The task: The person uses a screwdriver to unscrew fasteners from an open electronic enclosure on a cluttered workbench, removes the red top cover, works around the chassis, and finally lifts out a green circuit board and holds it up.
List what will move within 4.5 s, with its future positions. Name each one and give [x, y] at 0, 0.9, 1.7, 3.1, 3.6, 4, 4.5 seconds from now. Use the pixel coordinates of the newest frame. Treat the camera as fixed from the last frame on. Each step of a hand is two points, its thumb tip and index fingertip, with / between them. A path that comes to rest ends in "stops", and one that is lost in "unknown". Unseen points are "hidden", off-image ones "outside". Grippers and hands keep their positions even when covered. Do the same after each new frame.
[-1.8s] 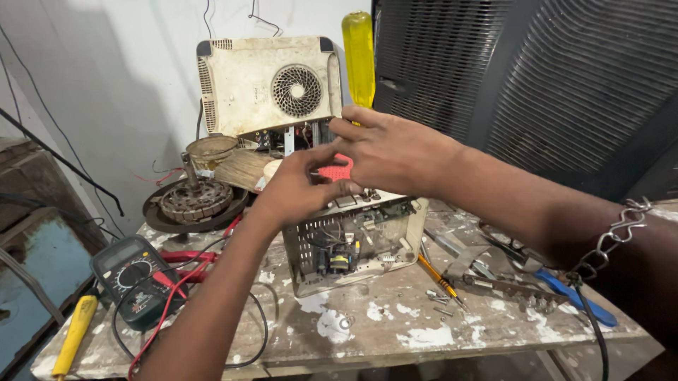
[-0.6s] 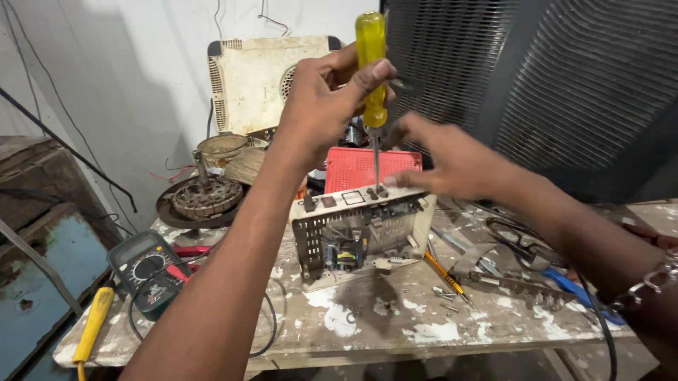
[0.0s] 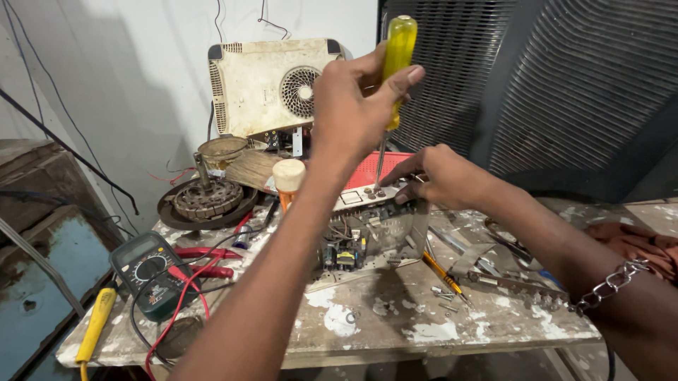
yellow-handled screwdriver: [392, 108] [404, 81] [380, 95] [395, 108] [400, 118] [399, 116] [405, 121]
left hand: [419, 75]/[404, 49] [418, 85]/[410, 51] [385, 106]/[383, 99] [356, 213]/[352, 208] [351, 212]/[348, 207] [347, 206]/[348, 206] [347, 205]/[347, 209]
right hand: [407, 195]/[386, 184] [393, 33]/[405, 21] [369, 56]/[400, 45] [374, 90]/[405, 49] [384, 113]/[412, 110] [390, 111]/[409, 101] [390, 114]/[446, 89]

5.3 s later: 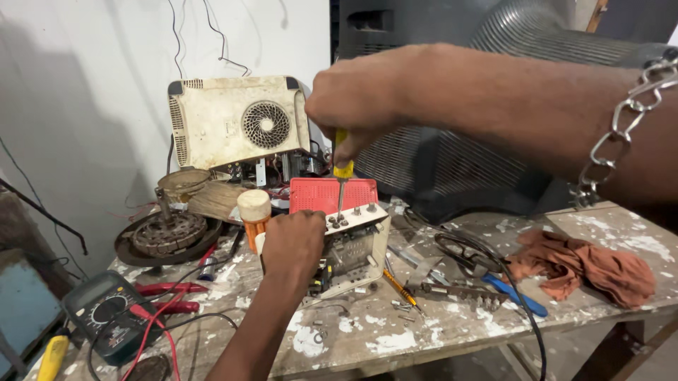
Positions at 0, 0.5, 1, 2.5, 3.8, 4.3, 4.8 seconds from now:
yellow-handled screwdriver: [343, 159] [359, 161] [353, 163] [365, 176] [378, 168] [372, 174] [375, 179]
left hand: [311, 228]/[313, 230] [313, 233]/[315, 231] [311, 231]/[312, 228] [339, 253]/[323, 233] [334, 255]/[330, 227] [335, 253]/[330, 233] [332, 257]/[330, 234]
right hand: [344, 163]/[346, 141] [353, 178]/[376, 147] [358, 176]/[355, 149] [360, 213]/[386, 173] [368, 170]/[394, 170] [368, 189]/[377, 165] [360, 172]/[376, 168]

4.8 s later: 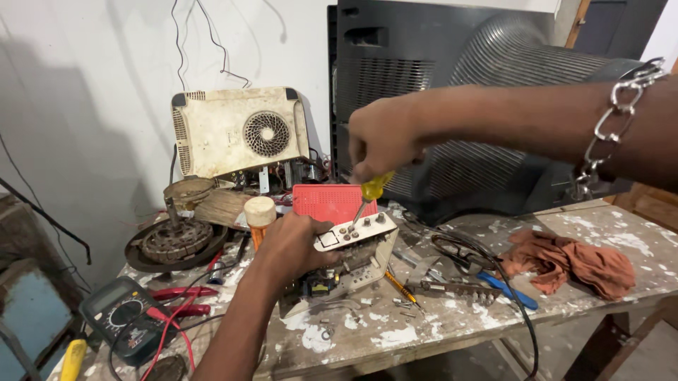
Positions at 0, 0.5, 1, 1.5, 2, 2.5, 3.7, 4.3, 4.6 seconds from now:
yellow-handled screwdriver: [375, 184] [377, 190] [361, 189] [373, 184] [378, 185] [349, 203] [355, 158] [374, 192] [377, 186]
left hand: [334, 260]/[331, 237] [335, 260]/[328, 236] [332, 258]/[330, 234] [338, 258]/[328, 234] [334, 261]/[325, 234] [330, 259]/[323, 236] [330, 256]/[316, 235] [328, 257]/[325, 235] [331, 257]/[328, 228]
right hand: [361, 178]/[376, 174] [375, 191]/[404, 175] [356, 186]/[363, 172] [376, 189]/[389, 162] [377, 195]/[393, 177] [362, 177]/[366, 169] [366, 172]/[371, 162] [391, 188]/[393, 177] [385, 193]/[404, 175]

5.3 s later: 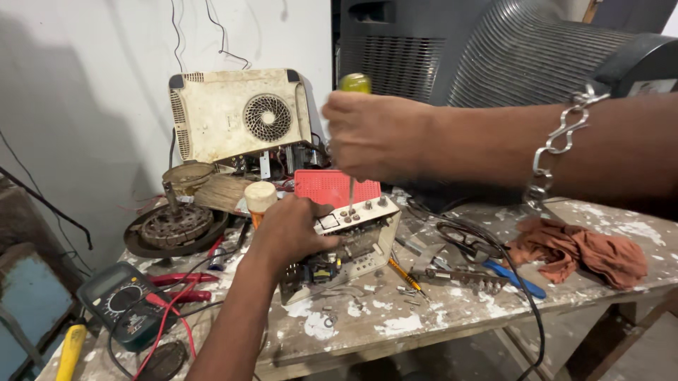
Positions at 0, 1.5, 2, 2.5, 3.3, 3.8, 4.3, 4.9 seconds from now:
yellow-handled screwdriver: [353, 143] [366, 162] [365, 153] [376, 161] [359, 140] [363, 141] [372, 145] [385, 155]
right hand: [366, 159]/[368, 143] [378, 172]/[370, 154] [377, 160]/[376, 148] [384, 181]/[396, 153] [360, 158]/[360, 137] [368, 162]/[374, 150] [373, 155]/[360, 146] [387, 178]/[412, 153]

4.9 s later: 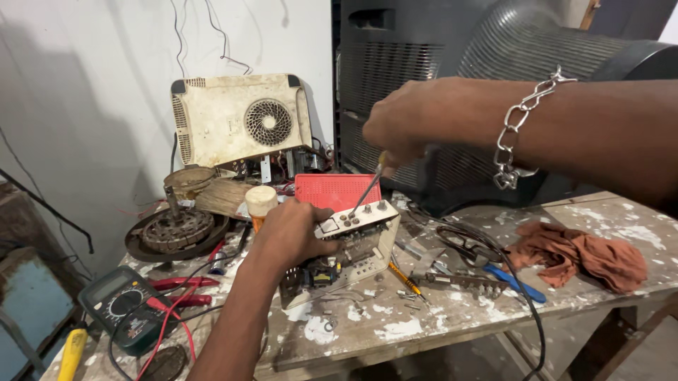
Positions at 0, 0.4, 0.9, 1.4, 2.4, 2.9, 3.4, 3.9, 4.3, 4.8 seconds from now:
yellow-handled screwdriver: [385, 160] [343, 146] [361, 144] [367, 141] [387, 126] [366, 123] [360, 132] [360, 137] [378, 128] [409, 221]
left hand: [334, 247]/[328, 226] [336, 246]/[327, 219] [337, 245]/[331, 216] [335, 246]/[325, 225] [335, 248]/[324, 222] [349, 234]/[335, 211] [333, 218]/[337, 210] [332, 218]/[333, 208] [334, 215]/[330, 208] [348, 205]/[334, 205]
right hand: [387, 183]/[412, 157] [353, 152]/[361, 148] [371, 151]/[376, 144] [362, 158]/[356, 148] [382, 174]/[388, 160] [364, 179]/[359, 172] [363, 185]/[357, 174] [351, 193]/[344, 181] [373, 168]/[358, 165] [363, 204]/[367, 198]

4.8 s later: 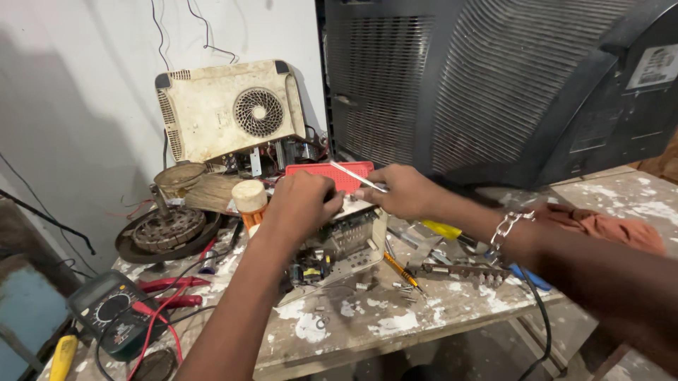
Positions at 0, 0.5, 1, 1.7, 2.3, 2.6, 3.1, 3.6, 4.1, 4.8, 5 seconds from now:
yellow-handled screwdriver: [408, 207] [400, 202] [413, 193] [411, 196] [384, 257] [374, 248] [362, 237] [360, 238] stops
open white electronics enclosure: [329, 247] [327, 240] [327, 237] [328, 239] [325, 239] [323, 236] [320, 239] [318, 236] [316, 238] stops
left hand: [343, 195]/[328, 196] [315, 196]/[311, 191] [288, 303]/[287, 296] [307, 257]/[293, 245] [330, 209]/[324, 195] [327, 207]/[323, 195] [333, 197]/[329, 187] [331, 192]/[329, 186] [329, 193]/[331, 185] [328, 191]/[329, 177] [328, 193]/[330, 178]
right hand: [359, 192]/[363, 186] [356, 195]/[363, 188] [364, 188]/[371, 181] [367, 186]/[370, 176] [359, 226]/[362, 236] [365, 208]/[364, 219] [357, 203]/[359, 210] [356, 202]/[357, 211] [354, 203]/[354, 212] [351, 201]/[351, 210] [350, 202]/[350, 207]

